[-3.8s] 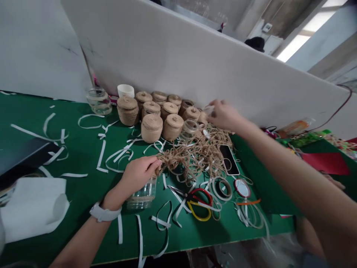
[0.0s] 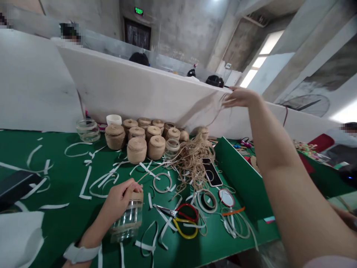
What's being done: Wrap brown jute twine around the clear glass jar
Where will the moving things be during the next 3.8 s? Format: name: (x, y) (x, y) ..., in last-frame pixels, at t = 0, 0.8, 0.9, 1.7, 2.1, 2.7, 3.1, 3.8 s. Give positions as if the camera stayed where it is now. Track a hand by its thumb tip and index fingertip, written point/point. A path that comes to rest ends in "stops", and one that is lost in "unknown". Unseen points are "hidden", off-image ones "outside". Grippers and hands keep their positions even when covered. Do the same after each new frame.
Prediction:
clear glass jar partly wrapped in twine: (128, 214) (129, 220) (130, 219) (139, 216) (136, 216) (149, 199) (145, 201) (141, 204)
left hand: (138, 183)/(139, 193) (135, 177)/(142, 193) (131, 176)/(141, 193) (140, 191)/(145, 192) (133, 196)/(140, 193) (150, 185)/(151, 178) (144, 187)/(147, 181) (147, 188)/(149, 182)

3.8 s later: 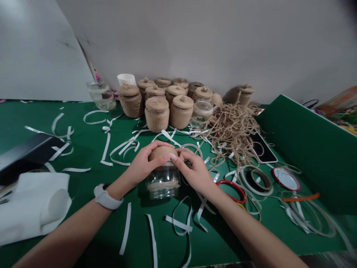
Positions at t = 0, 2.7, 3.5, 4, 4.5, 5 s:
clear glass jar partly wrapped in twine: (163, 173) (150, 171) (151, 172) (150, 172) (156, 165) (157, 171)
smartphone: (262, 147) (290, 149) (284, 148) (290, 142) (282, 133) (281, 139)
left hand: (170, 154)/(172, 148) (162, 152)/(163, 146) (163, 151)/(167, 150) (163, 153)/(164, 150) (163, 145)/(161, 141) (161, 151)/(163, 148)
right hand: (171, 156)/(181, 169) (268, 157)/(291, 147) (294, 143)/(283, 147) (286, 143)/(285, 138) (267, 152)/(285, 130) (279, 143)/(290, 132)

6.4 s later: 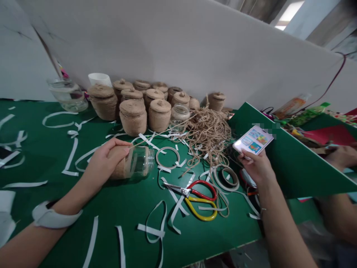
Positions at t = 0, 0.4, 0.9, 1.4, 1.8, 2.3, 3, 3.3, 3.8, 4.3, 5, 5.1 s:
clear glass jar partly wrapped in twine: (132, 163) (130, 167) (133, 170) (135, 167) (137, 164) (137, 166) (137, 169) (137, 169) (138, 165) (138, 168) (136, 172) (138, 172)
smartphone: (253, 142) (248, 143) (250, 141) (250, 145) (246, 147) (244, 147) (242, 148) (241, 146) (241, 145) (245, 147) (247, 149) (247, 150)
left hand: (129, 147)/(131, 148) (129, 152)/(129, 152) (134, 158)/(136, 156) (135, 155)/(139, 151) (136, 155)/(137, 152) (132, 153)/(137, 150) (130, 157)/(143, 157) (135, 155)/(138, 152) (133, 154)/(135, 151) (133, 152)/(137, 148) (137, 155)/(139, 156) (134, 156)/(141, 154)
right hand: (241, 151)/(252, 140) (249, 143)/(250, 138) (235, 155)/(252, 139) (247, 144)/(256, 143) (244, 145)/(251, 144) (244, 146)/(249, 144) (244, 145)/(247, 145) (242, 147)/(246, 143) (240, 151)/(245, 142) (244, 147)/(250, 144) (253, 144)/(252, 146) (253, 145)/(251, 145)

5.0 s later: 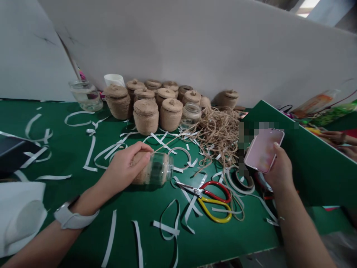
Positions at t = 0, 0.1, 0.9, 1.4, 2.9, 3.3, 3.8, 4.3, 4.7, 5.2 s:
smartphone: (264, 150) (264, 150) (265, 149) (257, 147) (263, 148) stops
left hand: (152, 153)/(152, 154) (149, 154)/(155, 151) (152, 156)/(150, 157) (148, 159)/(152, 149) (146, 159)/(158, 158) (147, 155)/(152, 154) (149, 153)/(151, 155) (148, 153)/(152, 156) (143, 155)/(151, 152) (149, 152)/(146, 156)
right hand: (271, 145)/(269, 146) (271, 145)/(269, 145) (274, 145)/(272, 142) (249, 156)/(260, 144) (278, 147)/(267, 140) (277, 146)/(269, 138) (277, 146)/(268, 138) (276, 146)/(269, 137) (277, 146)/(268, 137) (275, 143)/(267, 139)

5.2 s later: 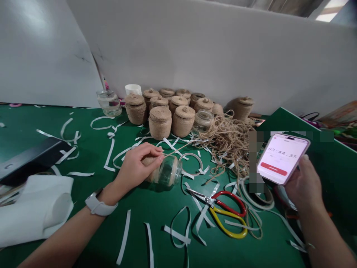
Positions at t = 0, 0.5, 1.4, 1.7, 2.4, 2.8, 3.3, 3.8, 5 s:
smartphone: (283, 158) (284, 158) (283, 158) (283, 158) (284, 158) (284, 158) (284, 158) (283, 157) (270, 159)
left hand: (163, 155)/(160, 159) (157, 157)/(166, 158) (160, 159)/(167, 153) (165, 157)/(167, 158) (163, 161)/(167, 155) (162, 162)/(165, 156) (164, 159)/(165, 154) (158, 156)/(168, 149) (158, 152)/(161, 147)
right hand: (299, 154)/(290, 149) (299, 157)/(292, 148) (299, 156)/(291, 148) (298, 156)/(290, 148) (299, 155)/(291, 153) (299, 156)/(290, 151) (299, 155)/(290, 150) (299, 154)/(290, 150) (285, 149)/(287, 152)

